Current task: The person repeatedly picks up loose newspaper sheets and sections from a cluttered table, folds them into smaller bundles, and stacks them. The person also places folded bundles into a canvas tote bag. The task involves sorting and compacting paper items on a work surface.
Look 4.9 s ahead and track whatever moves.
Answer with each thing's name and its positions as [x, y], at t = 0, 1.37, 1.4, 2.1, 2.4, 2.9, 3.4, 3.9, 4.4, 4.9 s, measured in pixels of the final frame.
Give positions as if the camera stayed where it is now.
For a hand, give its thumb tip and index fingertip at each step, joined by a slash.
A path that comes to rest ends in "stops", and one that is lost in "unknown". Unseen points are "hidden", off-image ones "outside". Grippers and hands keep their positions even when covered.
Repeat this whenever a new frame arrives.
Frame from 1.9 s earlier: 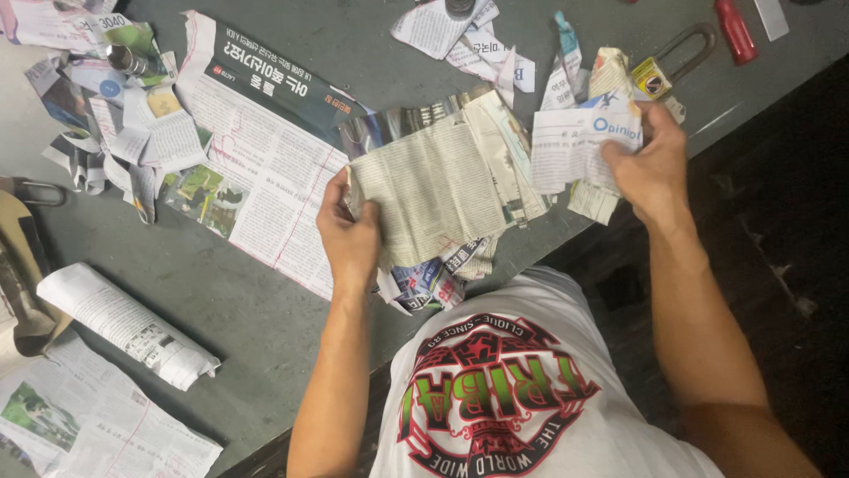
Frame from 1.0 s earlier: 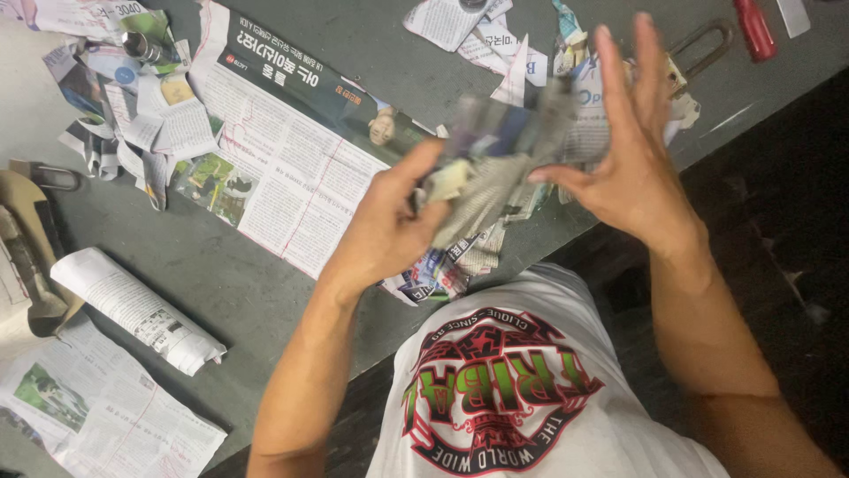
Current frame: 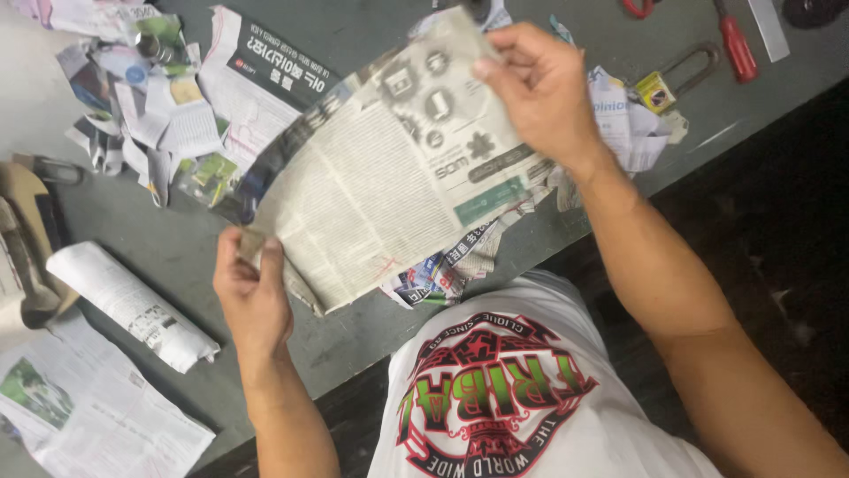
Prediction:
yellowed folded newspaper sheet: [385, 173] [416, 240] [415, 239] [420, 211] [444, 217] [440, 223] [451, 229] [453, 225] [450, 233] [456, 229]
bunch of blue and red newspaper cuttings: [448, 266] [528, 79] [527, 76] [420, 165] [381, 231] [384, 225] [405, 225] [394, 236] [370, 245] [356, 248]
bunch of newspaper scraps with 'Opinion' heading: [621, 119] [621, 119] [621, 119] [621, 119] [621, 119] [630, 98] [677, 63] [452, 194] [449, 211] [451, 210]
narrow newspaper strip with bold lettering: hidden hidden hidden hidden hidden hidden [592, 117] [592, 117] [592, 117] [571, 112]
left hand: [276, 235]/[267, 228] [352, 278]/[332, 251] [352, 281]/[331, 252] [374, 251]/[340, 208] [347, 251]/[344, 229] [389, 256]/[340, 221] [394, 256]/[355, 222] [383, 250]/[360, 222] [391, 256]/[360, 224] [395, 252]/[364, 220]
right hand: [474, 64]/[472, 40] [588, 86]/[609, 30] [589, 88]/[607, 33] [501, 190]/[506, 134] [408, 274]/[366, 205] [532, 171]/[606, 65] [661, 125]/[701, 36] [432, 255]/[410, 188] [530, 149]/[564, 95] [588, 143]/[588, 124]

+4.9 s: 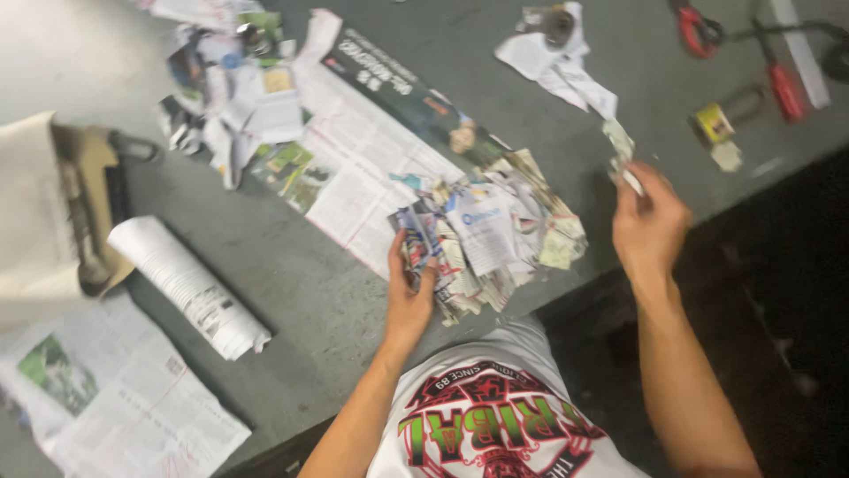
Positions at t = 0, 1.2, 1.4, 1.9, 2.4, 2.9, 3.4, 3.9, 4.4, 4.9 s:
yellowed folded newspaper sheet: [494, 246] [513, 222] [514, 224] [528, 222] [553, 213] [547, 215] [562, 216] [568, 208] [590, 182] [593, 181]
bunch of blue and red newspaper cuttings: [424, 246] [537, 177] [553, 183] [543, 168] [560, 158] [517, 161] [508, 175] [516, 170] [557, 139] [570, 142]
padlock with yellow label: [722, 118] [722, 118] [722, 118] [722, 118] [722, 118] [722, 118] [661, 167] [660, 163] [635, 179] [620, 179]
left hand: [434, 261]/[403, 228] [507, 235]/[513, 221] [470, 204]/[459, 179] [506, 209]/[490, 204] [518, 219]/[494, 182] [539, 267]/[514, 212] [570, 268]/[552, 211] [570, 260]/[550, 204] [613, 232]/[589, 170] [616, 234]/[579, 170]
right hand: [625, 182]/[627, 165] [534, 260]/[564, 211] [518, 254]/[546, 206] [559, 236]/[569, 191] [595, 212]/[591, 181] [577, 206]/[566, 176] [641, 202]/[636, 154] [647, 189]/[645, 126] [627, 210]/[617, 157] [614, 212]/[600, 173]

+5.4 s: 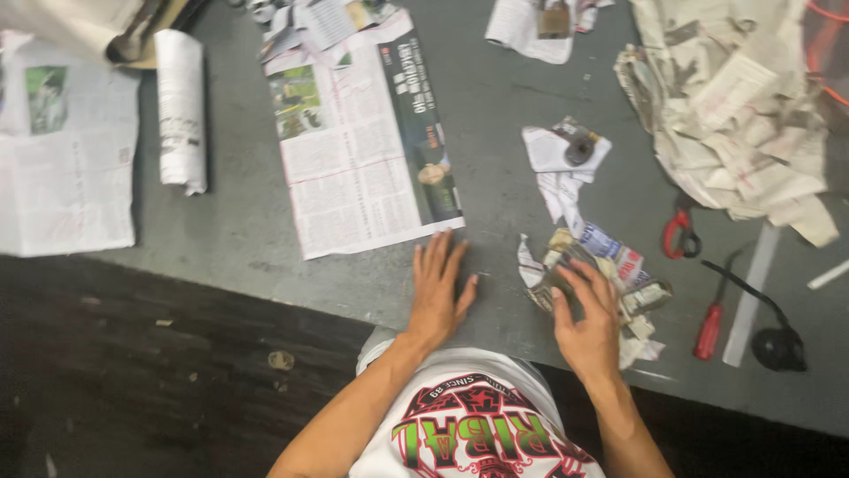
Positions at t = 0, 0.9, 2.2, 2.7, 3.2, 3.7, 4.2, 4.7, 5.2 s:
yellowed folded newspaper sheet: [594, 295] [675, 275] stops
bunch of blue and red newspaper cuttings: [610, 252] hidden hidden [672, 211] stops
padlock with yellow label: [637, 300] hidden hidden [645, 234] stops
newspaper page with dark Korean banner: [365, 143] [458, 179] [448, 171] stops
roll of white printed paper: [182, 112] [182, 112] [182, 112] [254, 147] [285, 175] [338, 198] [336, 202] [343, 193] [345, 182]
left hand: [475, 279]/[463, 243] [313, 244]/[310, 224] [182, 193]/[177, 173] [305, 194]/[252, 137] [304, 222]/[278, 162] [325, 236]/[315, 195] [329, 240]/[286, 193] [330, 236]/[275, 181] [294, 218]/[295, 201]
right hand: [555, 294]/[561, 270] [474, 250]/[487, 216] [488, 248]/[504, 217] [468, 256]/[485, 226] [468, 267]/[486, 236] [351, 248]/[396, 204] [375, 253]/[413, 204] [380, 248]/[418, 200] [402, 233]/[438, 188]

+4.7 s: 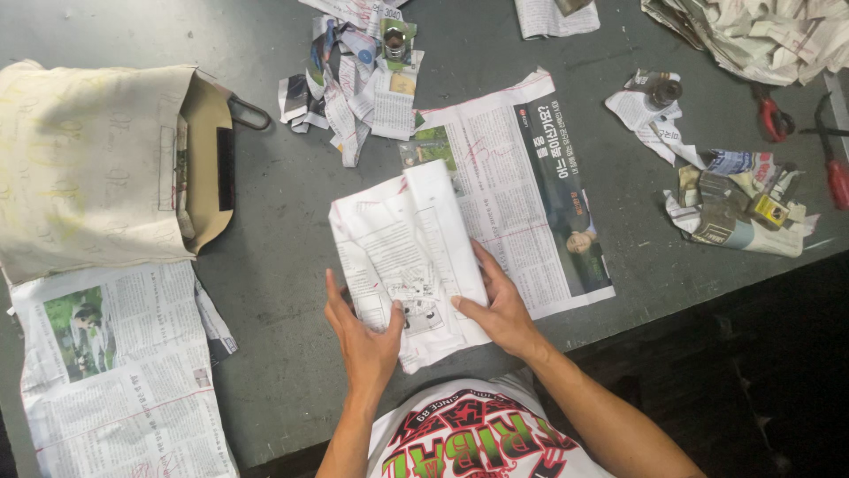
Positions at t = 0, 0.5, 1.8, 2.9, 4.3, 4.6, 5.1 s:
roll of white printed paper: [409, 266] [404, 251] [395, 278] [370, 295] [370, 300] [362, 292] [376, 294]
left hand: [398, 307]/[324, 275] [352, 302]/[344, 284] [362, 316]/[331, 295] [298, 326]/[244, 310] [406, 350]/[397, 330] [388, 328]/[377, 311] [340, 305]/[329, 282]
right hand: [454, 301]/[468, 239] [465, 277]/[478, 220] [419, 309]/[432, 258] [467, 310]/[446, 300] [435, 320]/[422, 315] [421, 305]/[402, 302] [409, 301]/[393, 298]

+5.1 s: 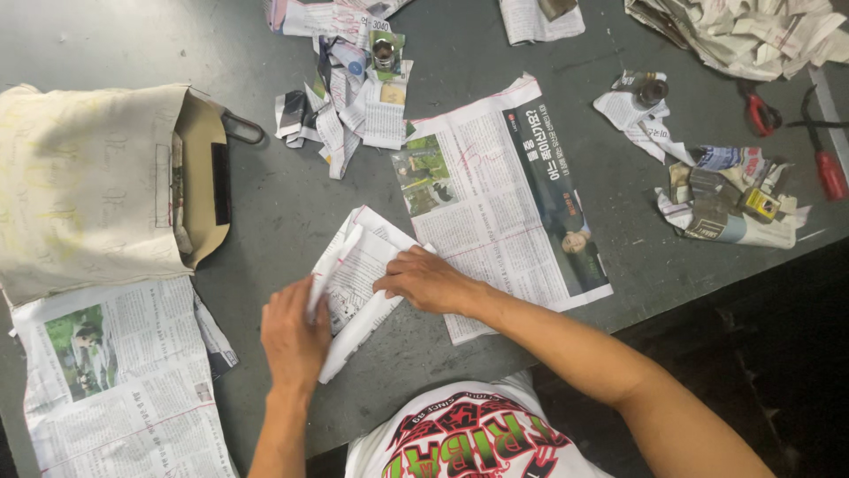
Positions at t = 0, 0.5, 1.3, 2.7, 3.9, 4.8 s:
roll of white printed paper: [361, 288] [354, 286] [356, 289] [354, 286] [346, 280] [345, 280]
left hand: [324, 300]/[312, 278] [316, 292]/[286, 261] [309, 320]/[306, 284] [360, 308]/[354, 294] [338, 285]/[330, 286] [323, 268]/[319, 265]
right hand: [394, 293]/[379, 291] [393, 294]/[380, 290] [392, 297]/[380, 291] [389, 290]/[358, 279] [360, 285]/[341, 263] [324, 254]/[337, 248]

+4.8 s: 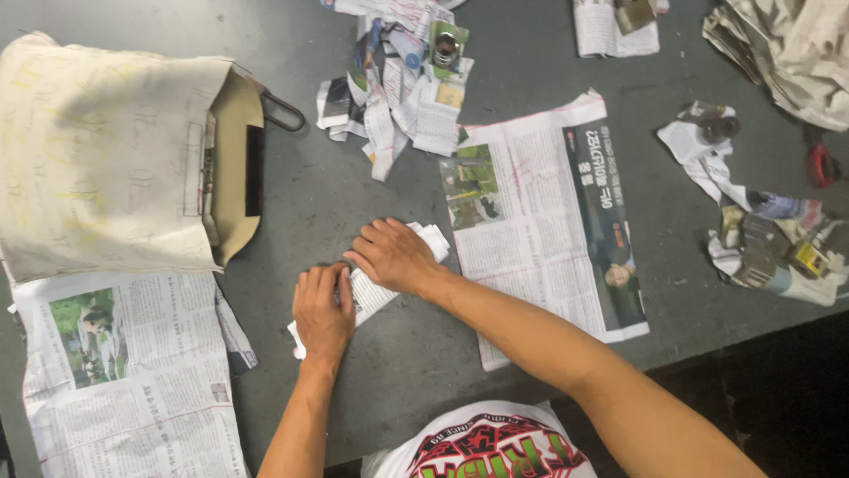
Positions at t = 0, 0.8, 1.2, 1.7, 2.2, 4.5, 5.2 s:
roll of white printed paper: [367, 287] [370, 280] [384, 277] [480, 212] [607, 67] [628, 69] [628, 69]
cream canvas bag: [127, 157] [127, 157] [127, 157] [127, 157] [127, 157] [246, 68] [432, 292]
left hand: [347, 272]/[343, 269] [356, 274]/[346, 260] [353, 269]/[337, 264] [417, 210]/[402, 203] [548, 64]/[523, 55] [244, 134]/[230, 87] [313, 379]/[296, 309]
right hand: [349, 258]/[362, 253] [344, 240]/[358, 241] [510, 264]/[502, 254] [626, 291]/[621, 279] [630, 265]/[627, 252] [638, 218]/[633, 212] [448, 341]/[413, 319]

